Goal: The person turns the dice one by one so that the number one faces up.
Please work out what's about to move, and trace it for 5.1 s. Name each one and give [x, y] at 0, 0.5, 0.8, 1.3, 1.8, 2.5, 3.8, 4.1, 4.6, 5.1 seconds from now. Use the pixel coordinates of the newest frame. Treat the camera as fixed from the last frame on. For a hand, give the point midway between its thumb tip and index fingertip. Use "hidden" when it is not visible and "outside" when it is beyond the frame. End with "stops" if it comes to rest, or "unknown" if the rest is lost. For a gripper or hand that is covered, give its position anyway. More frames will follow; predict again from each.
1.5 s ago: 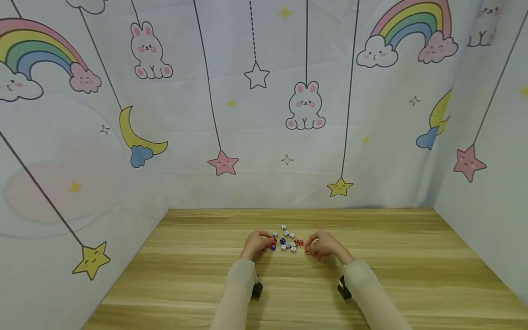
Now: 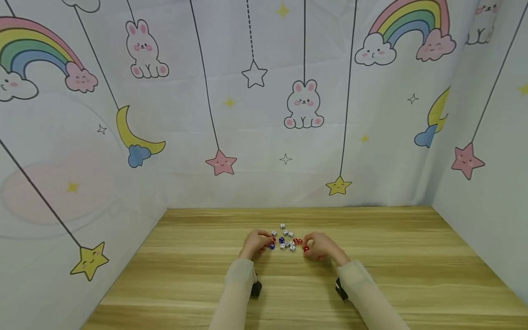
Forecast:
red die: [306, 248] [307, 248] [308, 249] [323, 243] [334, 241] [330, 240] stops
right hand: [299, 250] [299, 250] [301, 250] [317, 245] [327, 242] [322, 240] [289, 248] [289, 248] [292, 249] [295, 249]

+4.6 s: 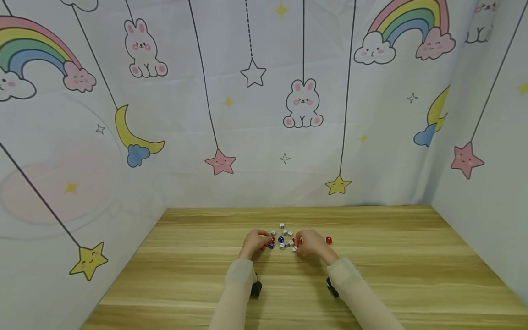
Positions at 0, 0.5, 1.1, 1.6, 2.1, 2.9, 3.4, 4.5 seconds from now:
white die: [295, 248] [296, 251] [296, 250] [307, 245] [335, 236] [334, 240] hidden [334, 240]
right hand: [291, 249] [295, 249] [293, 249] [302, 245] [329, 237] [329, 241] [314, 234] [297, 243]

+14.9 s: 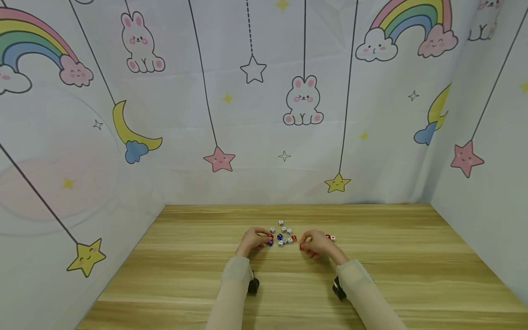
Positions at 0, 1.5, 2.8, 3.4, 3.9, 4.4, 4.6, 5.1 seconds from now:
red die: [301, 247] [338, 237] hidden [337, 239] stops
right hand: [296, 245] [332, 237] [299, 232] [289, 235] [290, 242] stops

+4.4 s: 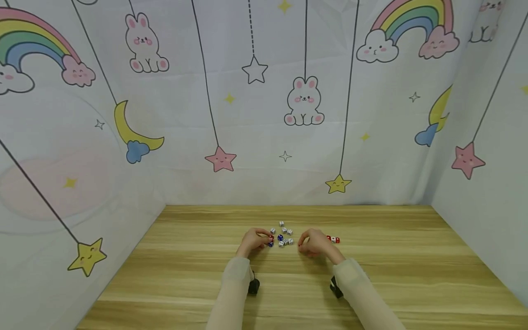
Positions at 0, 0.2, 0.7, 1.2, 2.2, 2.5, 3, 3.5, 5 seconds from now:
red die: [299, 246] [299, 247] [300, 245] [300, 246] [299, 246] [298, 248] [298, 247] [298, 246] [319, 240]
right hand: [293, 247] [293, 246] [293, 244] [295, 247] [294, 246] [293, 246] [293, 244] [291, 247] [313, 241]

